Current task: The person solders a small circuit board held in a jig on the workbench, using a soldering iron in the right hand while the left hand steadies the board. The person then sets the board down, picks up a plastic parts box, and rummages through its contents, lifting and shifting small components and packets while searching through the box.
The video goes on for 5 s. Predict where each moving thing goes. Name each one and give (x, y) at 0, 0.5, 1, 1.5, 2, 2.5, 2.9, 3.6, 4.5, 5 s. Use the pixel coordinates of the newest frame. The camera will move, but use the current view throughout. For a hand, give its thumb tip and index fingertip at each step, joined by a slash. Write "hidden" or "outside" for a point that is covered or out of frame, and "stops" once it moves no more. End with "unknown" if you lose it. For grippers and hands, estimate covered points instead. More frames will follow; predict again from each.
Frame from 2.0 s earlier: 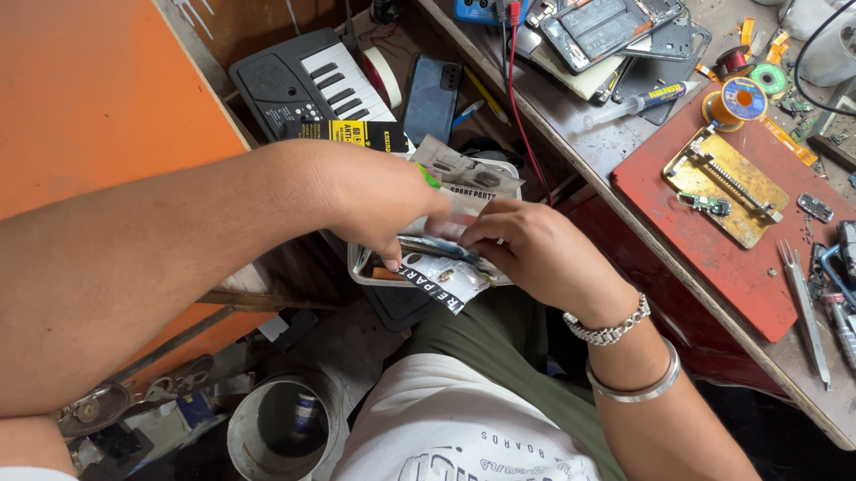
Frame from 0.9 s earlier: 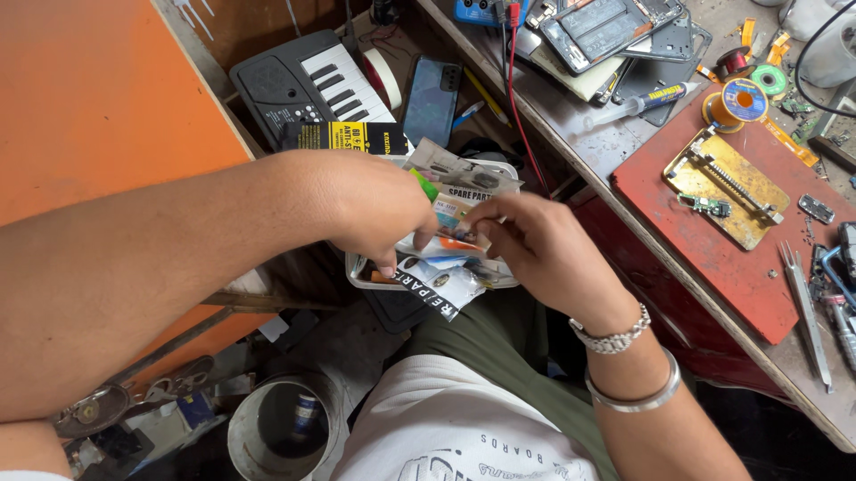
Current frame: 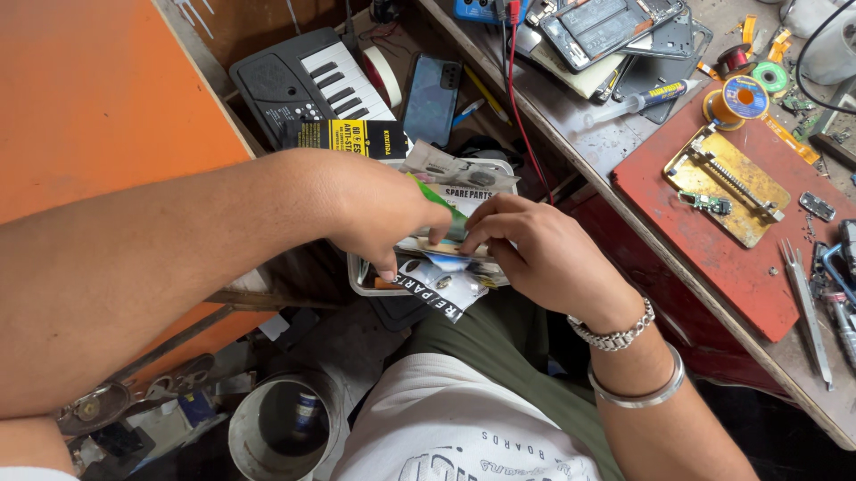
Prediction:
clear plastic parts box: (435, 230) (435, 229) (433, 234) (435, 239) (434, 237) (431, 235) (431, 234) (448, 214) stops
tan packet with blue label: hidden hidden hidden hidden hidden (403, 215) (415, 214) (438, 214) (434, 202) (479, 197)
green packet: (437, 200) (443, 212) (443, 210) (438, 215) (437, 235) hidden hidden hidden hidden hidden
left hand: (383, 284)/(435, 235) (380, 281)/(423, 250) (377, 287)/(430, 257) (385, 285)/(406, 272) (402, 232)/(419, 196) (369, 295)/(376, 276) (388, 271)/(395, 251) (387, 235)/(382, 229) (381, 235)/(378, 231) (379, 235)/(376, 231)
right hand: (494, 252)/(467, 250) (481, 243)/(471, 227) (491, 263)/(470, 259) (494, 261)/(486, 228) (480, 256)/(457, 243) (483, 254)/(457, 242) (466, 249)/(455, 238) (464, 230)/(472, 230) (461, 208)/(464, 196) (512, 236)/(532, 251)

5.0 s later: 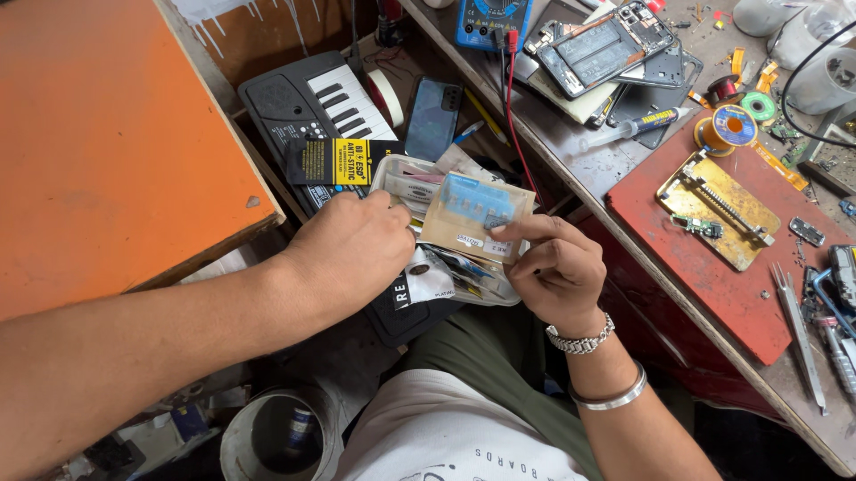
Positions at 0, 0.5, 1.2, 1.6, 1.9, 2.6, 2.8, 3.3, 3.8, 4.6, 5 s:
tan packet with blue label: (476, 218) (486, 226) (493, 240) (490, 232) (488, 199) (446, 243) (446, 243) (442, 245) hidden hidden hidden
clear packet with dark oval logo: (461, 160) (461, 160) (461, 160) (461, 160) (461, 160) (461, 160) (461, 160) (461, 160) (458, 167) (455, 184) (457, 181)
left hand: (377, 253)/(375, 249) (377, 249)/(384, 238) (383, 250)/(389, 238) (380, 251)/(381, 240) (388, 252)/(394, 239) (384, 261)/(392, 245) (387, 258)/(394, 244) (383, 260)/(397, 232) (390, 261)/(409, 236) stops
right hand: (508, 256)/(527, 271) (516, 265)/(540, 282) (521, 261)/(559, 286) (528, 255)/(549, 276) (524, 213)/(554, 213) (482, 224)/(482, 212) (488, 231)/(489, 202) (478, 263)/(458, 249) (451, 225)/(449, 205) (488, 191)/(484, 202) (496, 196)/(499, 194)

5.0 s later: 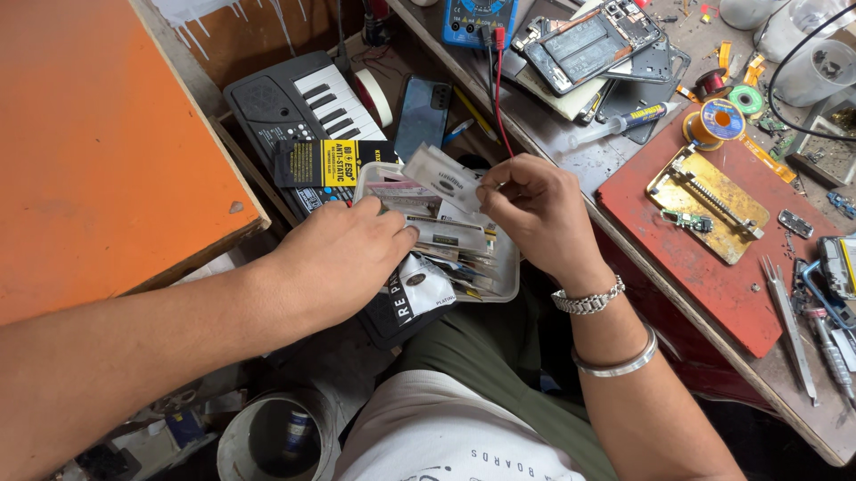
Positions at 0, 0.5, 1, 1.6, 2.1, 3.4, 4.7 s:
white spare parts checklist packet: (461, 213) (461, 213) (464, 216) (468, 219) (479, 241) hidden hidden
left hand: (381, 261)/(403, 232) (375, 263)/(411, 210) (381, 273)/(417, 236) (385, 271)/(423, 229) (386, 275)/(421, 233) (387, 275)/(412, 241) (382, 277)/(416, 239)
right hand: (485, 194)/(488, 192) (473, 256)/(452, 229) (486, 249)/(441, 230) (478, 241)/(473, 205) (506, 255)/(503, 245) (451, 214)/(443, 196) (474, 245)/(478, 210)

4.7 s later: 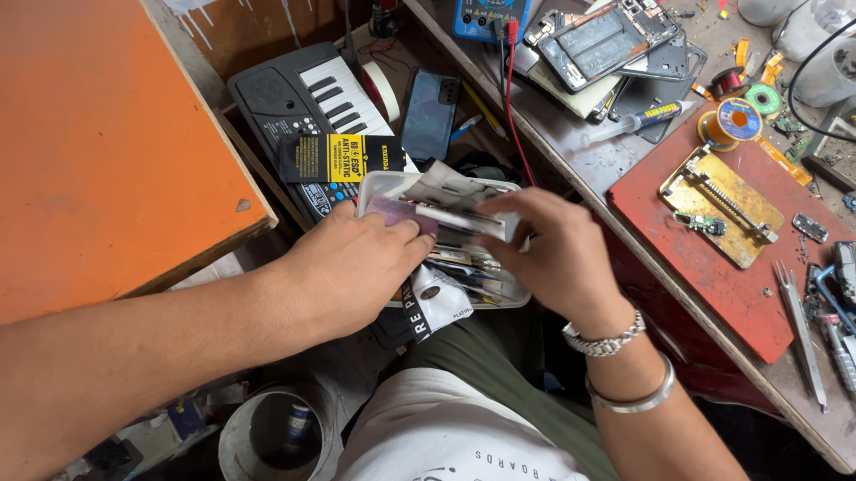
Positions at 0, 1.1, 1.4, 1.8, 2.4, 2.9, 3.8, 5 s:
left hand: (387, 276)/(422, 238) (395, 290)/(423, 226) stops
right hand: (481, 245)/(486, 210) (495, 215)/(487, 202) (491, 211)/(484, 197) (491, 201)/(481, 189) (480, 214)/(482, 209) (491, 254)/(480, 243) (507, 223)/(507, 207) (461, 204)/(465, 193)

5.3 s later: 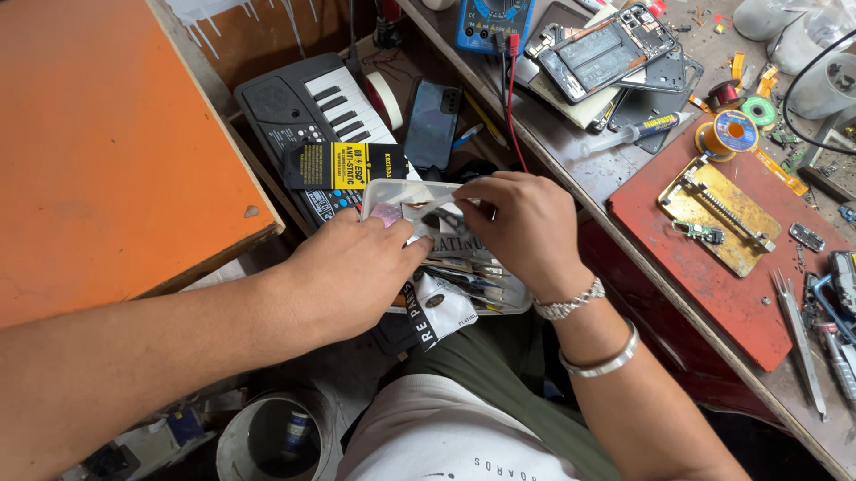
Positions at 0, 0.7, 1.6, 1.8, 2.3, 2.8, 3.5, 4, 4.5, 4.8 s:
white and teal connector packet: hidden (478, 224) (472, 223) (476, 223) (494, 201) (490, 210) (497, 201) (485, 191) hidden hidden
small clear component strip: (444, 204) (460, 248) hidden hidden hidden hidden hidden hidden hidden hidden
right hand: (461, 205)/(461, 199) (491, 249)/(497, 248) (480, 259)/(488, 227) (492, 248)/(488, 233) (537, 199)/(534, 189) (540, 216)/(535, 205) (542, 208)/(537, 195) (522, 200)/(519, 186) (483, 227)/(489, 217) (487, 228)/(486, 207)

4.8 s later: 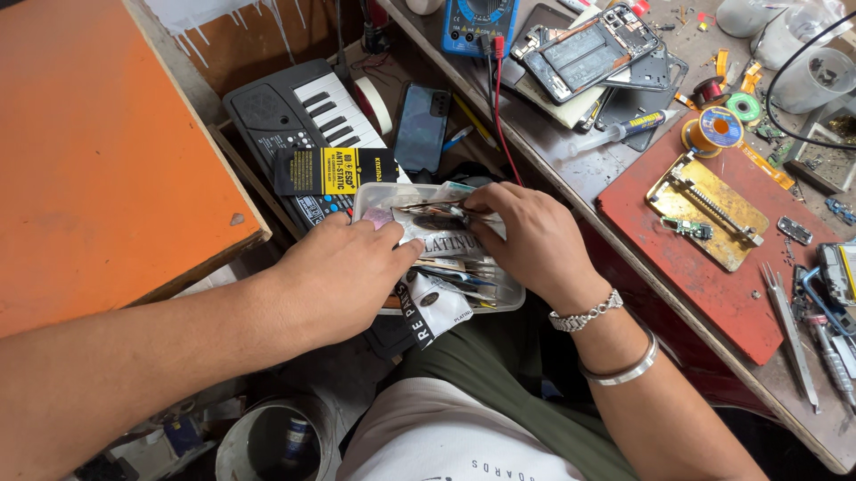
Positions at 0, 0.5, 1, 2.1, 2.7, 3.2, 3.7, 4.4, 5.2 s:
orange-bordered connector packet: hidden hidden hidden hidden (448, 210) (451, 193) (461, 185) (474, 189) (481, 175)
left hand: (394, 300)/(415, 238) (389, 297)/(415, 239) (384, 293)/(415, 239) (384, 292)/(412, 241) (375, 282)/(409, 241) (377, 285)/(410, 241) (376, 288)/(409, 242) (376, 287)/(410, 239) (381, 292)/(412, 242)
right hand: (476, 228)/(475, 208) (487, 198)/(488, 187) (494, 180)/(499, 173) (475, 186)/(475, 178) (476, 212)/(478, 206) (481, 198)/(475, 190) (493, 190)/(492, 179) (512, 187)/(501, 183) (514, 183)/(509, 180)

